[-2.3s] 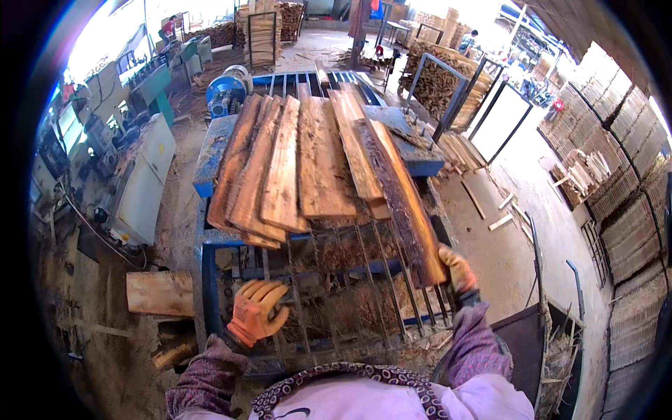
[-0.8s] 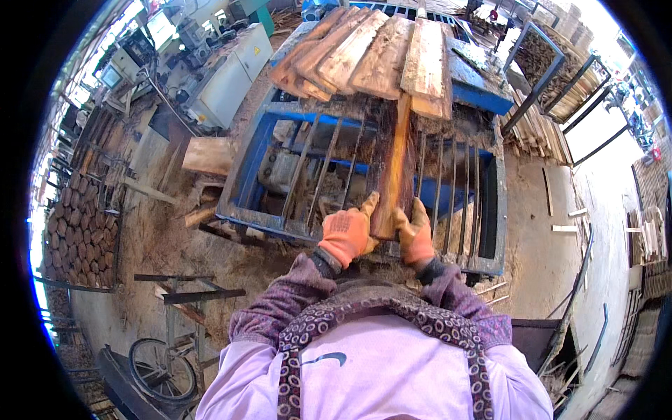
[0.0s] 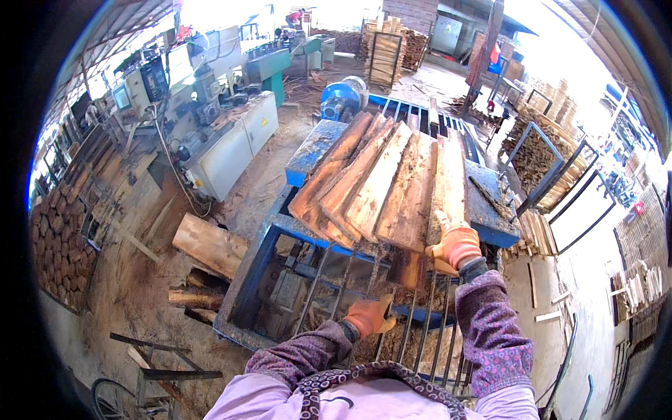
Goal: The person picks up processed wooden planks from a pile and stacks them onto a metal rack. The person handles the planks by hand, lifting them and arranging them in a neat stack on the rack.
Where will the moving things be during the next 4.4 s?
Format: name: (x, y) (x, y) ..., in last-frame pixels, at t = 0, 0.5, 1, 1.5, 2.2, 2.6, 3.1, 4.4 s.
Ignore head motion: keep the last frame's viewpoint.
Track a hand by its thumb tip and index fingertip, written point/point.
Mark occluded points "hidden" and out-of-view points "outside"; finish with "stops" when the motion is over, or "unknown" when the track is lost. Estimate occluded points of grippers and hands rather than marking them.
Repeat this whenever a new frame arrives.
bark-backed wooden plank: (449, 184) (490, 239) (432, 341) (403, 310) (414, 273) hidden hidden hidden
bark-backed pale plank: (458, 219) (458, 219) (458, 219) (458, 219) (461, 215) (451, 278) (420, 335) (419, 255)
wide wooden plank: (410, 191) (410, 191) (410, 191) (410, 191) (410, 191) (410, 191) (410, 191) (420, 252)
left hand: (392, 318)/(386, 289) (426, 327)/(421, 302) (409, 391)/(410, 364) (385, 378)/(389, 339) (401, 305)/(394, 277) (426, 313)/(435, 316) (390, 388)/(380, 352) (397, 278)/(413, 285)
right hand: (430, 249)/(441, 212) (513, 302)/(511, 288) (426, 391)/(428, 378) (401, 352)/(415, 334) (462, 259)/(456, 252) (428, 358)/(456, 327) (402, 366)/(398, 355) (424, 322)/(402, 325)

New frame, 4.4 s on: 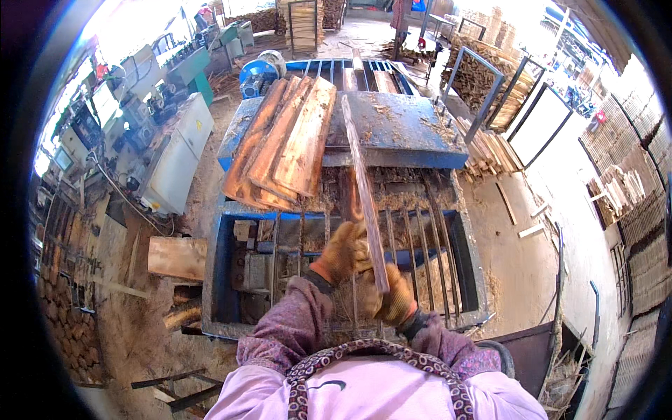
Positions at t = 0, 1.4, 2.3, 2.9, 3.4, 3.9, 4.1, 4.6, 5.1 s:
wide wooden plank: (364, 194) (363, 224) hidden hidden hidden hidden hidden hidden hidden
pale wooden plank: (307, 134) (307, 134) (364, 264) (366, 234) (368, 199) hidden hidden hidden hidden
dark bark-backed plank: (284, 136) (284, 136) (284, 136) (284, 136) (312, 130) (362, 234) (371, 278) (377, 255) (355, 212)
reddish bark-backed plank: (255, 136) (255, 136) (255, 136) (255, 136) (255, 136) (255, 136) (255, 136) (255, 136) (285, 133)
left hand: (347, 225)/(367, 229) (344, 244)/(345, 208) (359, 347)/(344, 305) (352, 306)/(350, 273) (293, 183)/(307, 164) (333, 311)/(321, 283) (359, 355)/(338, 313) (364, 331)/(346, 290) (289, 197)/(299, 174)
right hand: (388, 262)/(366, 271) (372, 259)/(382, 238) (369, 297)/(372, 286) (365, 286)/(373, 263) (365, 255)/(379, 234) (377, 282)/(370, 268) (378, 310)/(374, 304) (385, 295)/(395, 273) (364, 240)/(369, 218)

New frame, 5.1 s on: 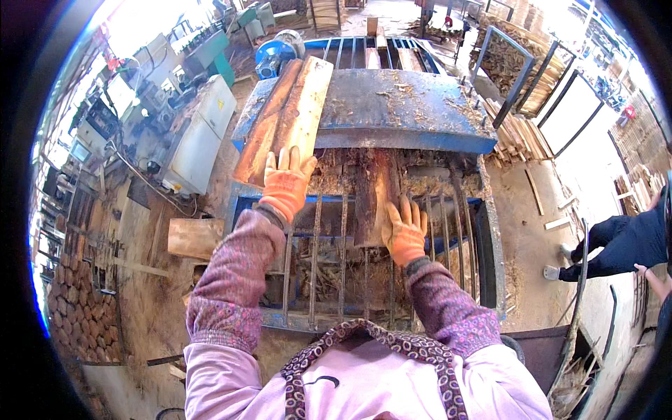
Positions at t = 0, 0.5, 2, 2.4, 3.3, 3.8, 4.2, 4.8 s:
dark bark-backed plank: (376, 197) (393, 165) hidden hidden hidden hidden hidden hidden
reddish bark-backed plank: (302, 113) (367, 240) hidden hidden hidden hidden hidden hidden
orange-striped wooden plank: (266, 124) (266, 124) (357, 214) (382, 250) (385, 215) (386, 202) (395, 176) hidden
knotty wooden plank: hidden hidden (280, 126) (280, 126) (286, 123) (288, 122) (355, 191) (386, 251)
left hand: (307, 180)/(317, 156) (365, 336)/(347, 295) (336, 297)/(323, 259) (370, 319)/(357, 279) (268, 163)/(276, 159) (269, 172)/(276, 166) (343, 274)/(351, 245) (367, 315)/(378, 277)
right hand: (386, 226)/(392, 203) (376, 294)/(377, 278) (381, 268)/(376, 254) (388, 280)/(385, 275) (382, 266)/(390, 243) (385, 241)/(384, 223) (374, 231)/(363, 230) (389, 282)/(389, 272)

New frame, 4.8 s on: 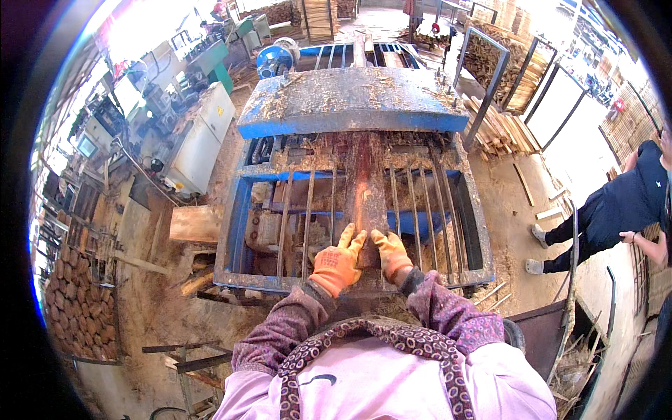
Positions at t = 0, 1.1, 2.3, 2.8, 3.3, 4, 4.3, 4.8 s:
left hand: (354, 273)/(362, 235) (249, 232)/(237, 217) (235, 261)/(225, 253) (235, 266)/(224, 257) (240, 263)/(228, 258) (158, 342)/(150, 337) (151, 359)/(146, 363) (133, 341)/(139, 348)
right hand: (371, 237)/(372, 232) (374, 269)/(375, 246) (309, 243)/(310, 236) (296, 257)/(294, 254) (268, 323)/(269, 319) (217, 312)/(221, 306) (187, 283)/(193, 280) (142, 268)/(146, 265)

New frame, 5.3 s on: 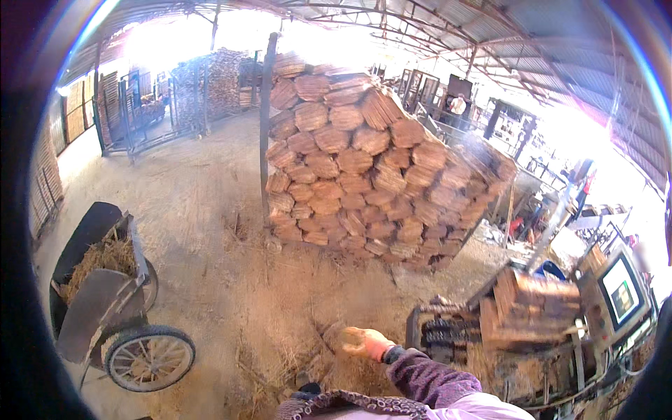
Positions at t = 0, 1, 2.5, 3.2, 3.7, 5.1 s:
bundle of sawn planks: (350, 82) (322, 65) (512, 224) (493, 227) stops
bundle of sawn planks: (346, 97) (346, 97) (346, 97) (346, 97) (374, 91) (544, 276)
left hand: (271, 391)/(259, 392) (312, 170)/(320, 170) (474, 218)/(499, 200) (349, 118)/(355, 122) (337, 88)/(356, 92) (444, 225)/(453, 227)
right hand: (346, 347)/(349, 328) (341, 72)/(331, 62) (524, 265)/(527, 268) (384, 121)/(390, 99) (376, 82)/(365, 74) (553, 288)/(562, 298)

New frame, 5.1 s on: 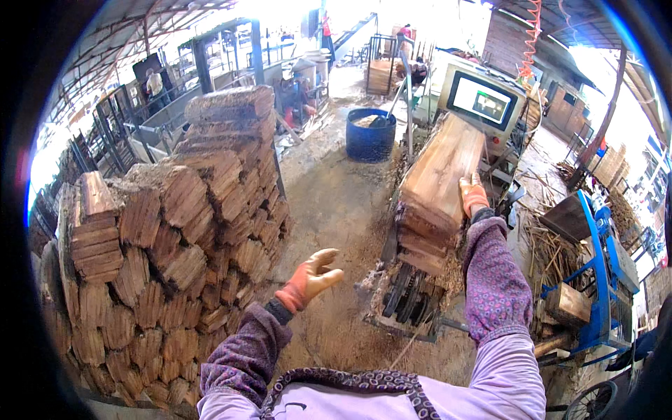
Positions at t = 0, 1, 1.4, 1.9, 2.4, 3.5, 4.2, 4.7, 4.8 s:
bundle of sawn planks with knots: hidden (50, 298) hidden (90, 233) (457, 149) (139, 225) stops
left hand: (341, 274)/(336, 251) (139, 340)/(135, 323) (76, 301)/(49, 286) (89, 122)/(112, 56) (375, 171)/(376, 126) (85, 246)/(71, 235) (67, 260)/(58, 250) (82, 242)/(70, 225) (76, 246)/(63, 229)
right hand: (462, 177)/(471, 173) (78, 268)/(68, 271) (82, 231)/(59, 231) (247, 220)/(265, 181) (464, 154)/(470, 153) (88, 232)/(80, 208) (88, 226)/(85, 190) (88, 230)/(83, 201) (79, 233)/(75, 205)

